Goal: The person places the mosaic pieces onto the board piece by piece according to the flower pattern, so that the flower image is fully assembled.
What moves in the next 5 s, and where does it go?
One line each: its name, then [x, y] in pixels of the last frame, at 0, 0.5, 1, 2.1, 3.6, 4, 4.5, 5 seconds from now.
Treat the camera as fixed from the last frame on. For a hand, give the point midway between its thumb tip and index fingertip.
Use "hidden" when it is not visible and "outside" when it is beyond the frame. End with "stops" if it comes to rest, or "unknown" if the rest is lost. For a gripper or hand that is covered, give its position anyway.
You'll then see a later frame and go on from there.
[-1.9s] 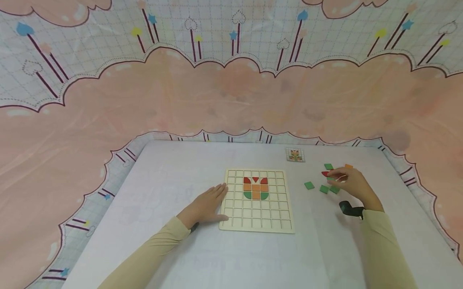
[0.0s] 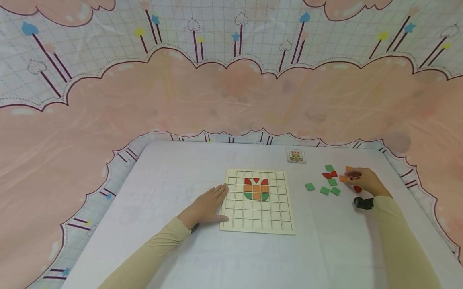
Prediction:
green square tile: [333, 182] [333, 182] [333, 182] [333, 182] [265, 201] [258, 205] stops
right hand: [340, 178] [332, 179] [328, 182] [330, 184] [261, 202] [254, 206] [253, 206] [263, 201]

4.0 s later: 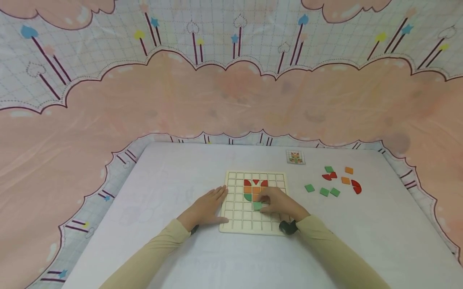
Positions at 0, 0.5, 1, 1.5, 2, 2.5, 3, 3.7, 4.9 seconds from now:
right hand: [254, 207] [253, 208] [263, 202] [294, 187] [312, 184] [324, 185] [335, 183] [341, 181] [338, 180]

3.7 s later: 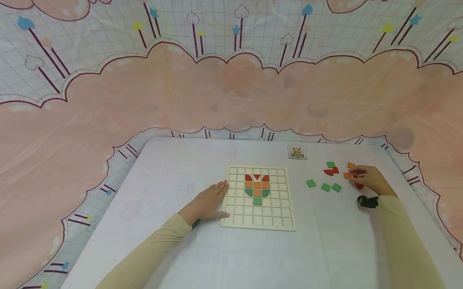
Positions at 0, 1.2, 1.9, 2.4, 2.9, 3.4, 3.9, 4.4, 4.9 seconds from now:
right hand: [343, 176] [340, 175] [332, 172] [329, 171] [331, 173] [330, 176] [329, 176] [331, 178] [327, 176]

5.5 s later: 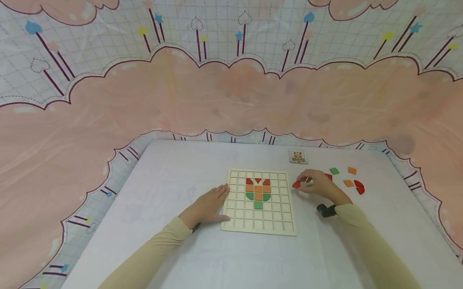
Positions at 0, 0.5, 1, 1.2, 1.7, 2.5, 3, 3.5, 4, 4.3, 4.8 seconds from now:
red quarter-circle tile: [297, 185] [273, 202] [268, 205] stops
right hand: [293, 186] [268, 203] [262, 207] [263, 207] [264, 208] [280, 196] [319, 177] [324, 178] [323, 178] [323, 177] [319, 176]

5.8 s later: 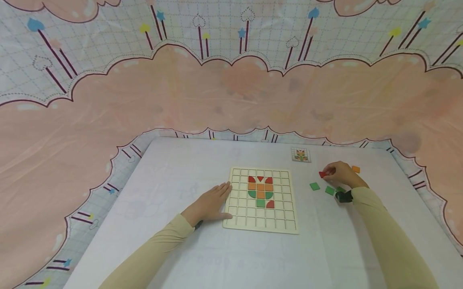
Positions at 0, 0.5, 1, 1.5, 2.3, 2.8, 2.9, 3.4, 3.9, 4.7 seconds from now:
red quarter-circle tile: [323, 174] [323, 174] [317, 174] [316, 173] [305, 172] [276, 182] [271, 185] [256, 197] [252, 202] [251, 203]
right hand: [318, 177] [319, 177] [319, 177] [312, 176] [300, 175] [272, 184] [267, 187] [251, 200] [249, 204] [252, 206]

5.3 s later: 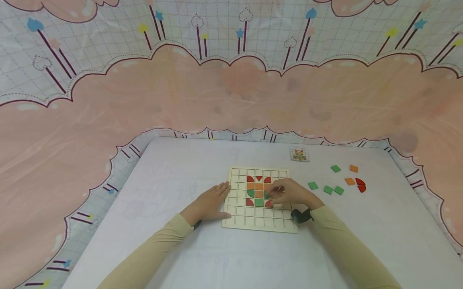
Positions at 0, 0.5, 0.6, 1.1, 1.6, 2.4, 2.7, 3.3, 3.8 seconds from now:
green square tile: [313, 185] [313, 185] [313, 185] [313, 185] [313, 186] [309, 186] [295, 191] [278, 202] [278, 203]
right hand: [264, 200] [287, 190] [293, 188] [308, 184] [309, 185] [305, 187] [292, 192] [274, 203] [274, 205]

